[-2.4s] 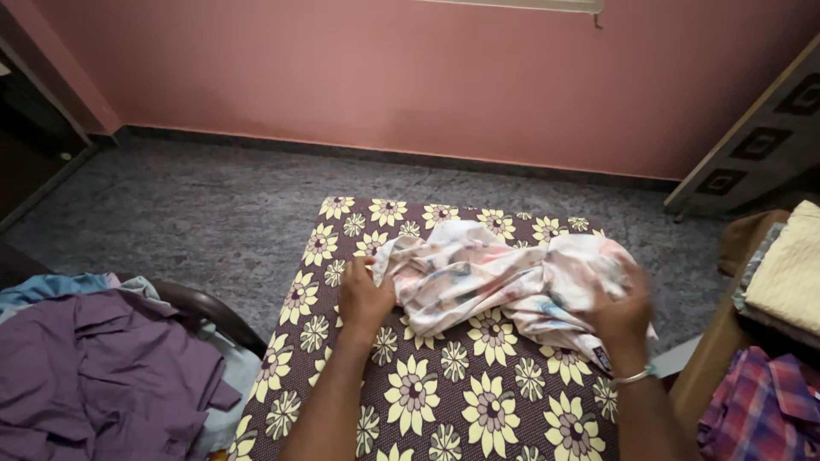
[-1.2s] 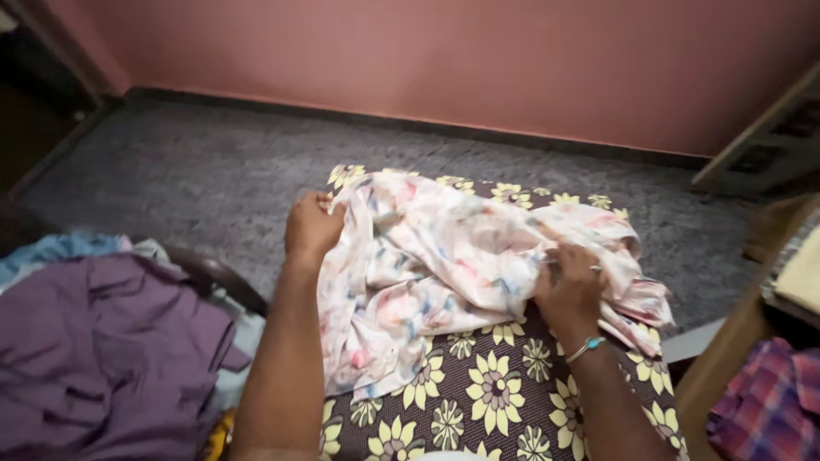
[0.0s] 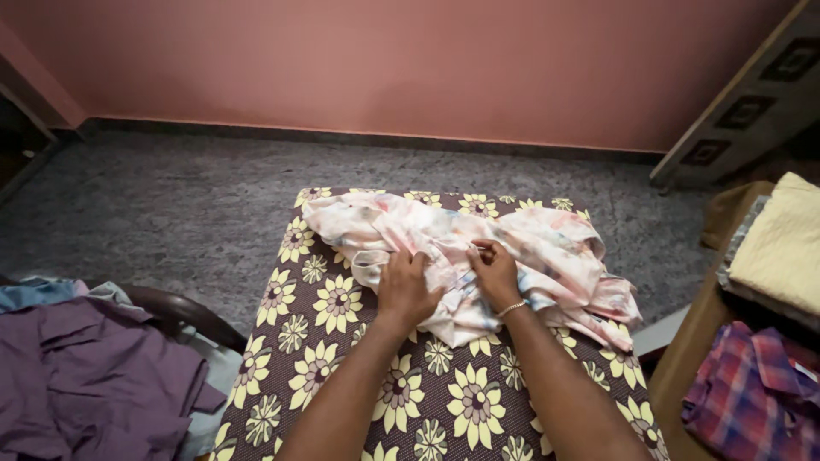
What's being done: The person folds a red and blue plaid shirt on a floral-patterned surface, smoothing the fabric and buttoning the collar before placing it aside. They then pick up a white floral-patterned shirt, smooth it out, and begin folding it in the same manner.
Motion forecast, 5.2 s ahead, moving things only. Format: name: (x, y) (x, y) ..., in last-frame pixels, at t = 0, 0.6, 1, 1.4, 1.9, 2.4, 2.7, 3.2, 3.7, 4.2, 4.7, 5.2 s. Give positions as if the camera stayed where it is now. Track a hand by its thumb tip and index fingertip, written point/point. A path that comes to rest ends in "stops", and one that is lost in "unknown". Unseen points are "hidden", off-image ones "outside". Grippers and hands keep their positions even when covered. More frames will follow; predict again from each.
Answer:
left hand: (446, 289)/(429, 266) (447, 260)/(437, 249) (459, 284)/(447, 270) (442, 240)/(439, 240) (443, 257)/(441, 250) (442, 267)/(445, 260) (443, 266)/(445, 257) (444, 265)/(445, 259) (443, 262)/(442, 252) (446, 263)/(447, 251) (446, 264)/(447, 255) (448, 267)/(450, 261)
right hand: (468, 254)/(471, 246) (466, 253)/(469, 251) (473, 256)/(472, 250) (467, 263)/(464, 254) (460, 272)/(462, 260) (456, 276)/(454, 266) (452, 277)/(451, 268) (459, 278)/(455, 271) stops

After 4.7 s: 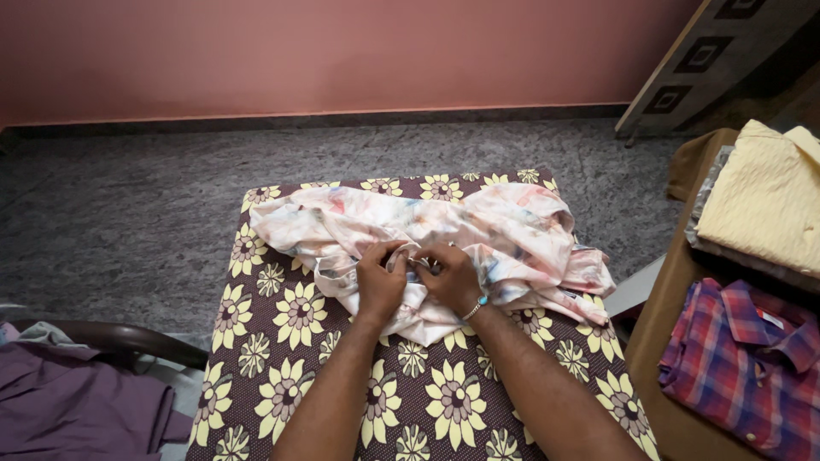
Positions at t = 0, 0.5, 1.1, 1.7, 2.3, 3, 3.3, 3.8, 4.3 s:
white floral-patterned shirt: (430, 252) (431, 252) (429, 253) (431, 252) (431, 254) (428, 254) (420, 252) (414, 255) (415, 310)
left hand: (404, 255)/(405, 246) (408, 259)/(409, 252) (409, 266)/(413, 248) (407, 260)/(409, 249) (408, 261)/(412, 252) (404, 263)/(410, 251) (218, 245)/(198, 244) (386, 295)/(367, 269) (223, 363)/(205, 367)
right hand: (417, 266)/(417, 257) (418, 265)/(419, 260) (421, 261)/(421, 250) (422, 258)/(421, 246) (421, 262)/(419, 252) (423, 252)/(424, 244) (432, 269)/(435, 252) (531, 262)/(524, 240) (583, 380)/(550, 354)

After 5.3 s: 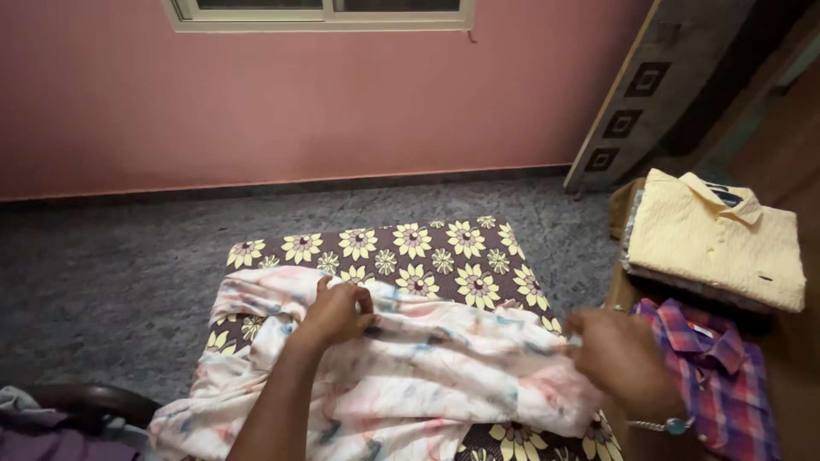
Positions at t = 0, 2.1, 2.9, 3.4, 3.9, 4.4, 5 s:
white floral-patterned shirt: (391, 365) (397, 266) (403, 345) (389, 325) (386, 329) (380, 313) (370, 319)
left hand: (375, 323)/(368, 310) (194, 52)/(185, 20) (272, 371)/(276, 366) (249, 322)/(242, 308) (272, 288)/(268, 285) (229, 338)/(229, 325) (198, 330)/(194, 325)
right hand: (566, 349)/(566, 334) outside/(328, 459) (497, 369)/(490, 353) (500, 269)/(505, 248) (361, 305)/(366, 276) (335, 228)/(331, 223) (470, 186)/(471, 185)

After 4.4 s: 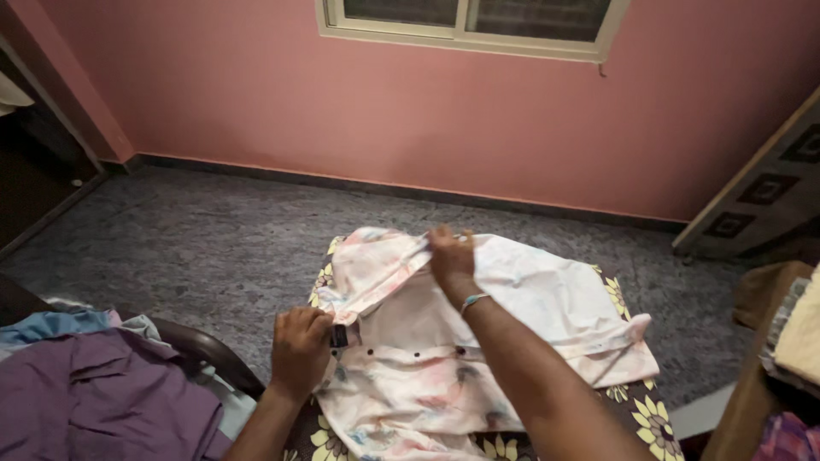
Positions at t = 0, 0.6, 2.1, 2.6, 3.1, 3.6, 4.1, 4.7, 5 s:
white floral-patterned shirt: (468, 339) (456, 343) (469, 356) (468, 357) (463, 365) (471, 360) (476, 357) (474, 348) (481, 348)
left hand: (328, 328)/(332, 316) (301, 312)/(298, 307) outside/(392, 432) outside (346, 396)/(341, 369) (353, 380)/(339, 350) (334, 367)/(325, 350) (326, 340)/(321, 354) (330, 339)/(326, 338)
right hand: (435, 242)/(432, 237) (583, 227)/(584, 226) (643, 365)/(660, 331) (653, 342)/(654, 331) (621, 336)/(633, 318) (669, 308)/(663, 318) (654, 326)/(666, 317) (403, 359)/(404, 335) (380, 363)/(377, 346)

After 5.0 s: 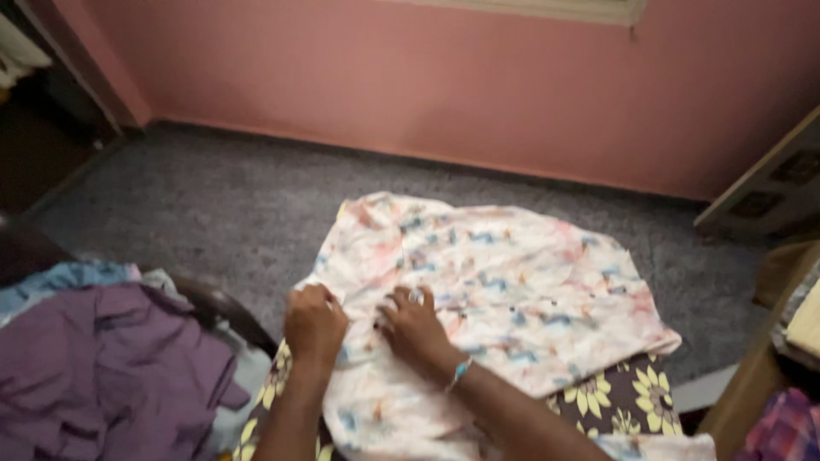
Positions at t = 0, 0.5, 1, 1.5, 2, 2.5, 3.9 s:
left hand: (333, 299)/(329, 297) (366, 309)/(366, 303) (367, 307)/(370, 299) (366, 311)/(368, 305) (370, 315)/(370, 309) (369, 316)/(371, 303) (408, 309)/(406, 300)
right hand: (381, 322)/(379, 306) (374, 331)/(373, 323) (374, 315)/(377, 314) (374, 315)/(381, 316) (376, 317)/(379, 313) (375, 319)/(381, 318) (417, 316)/(420, 312)

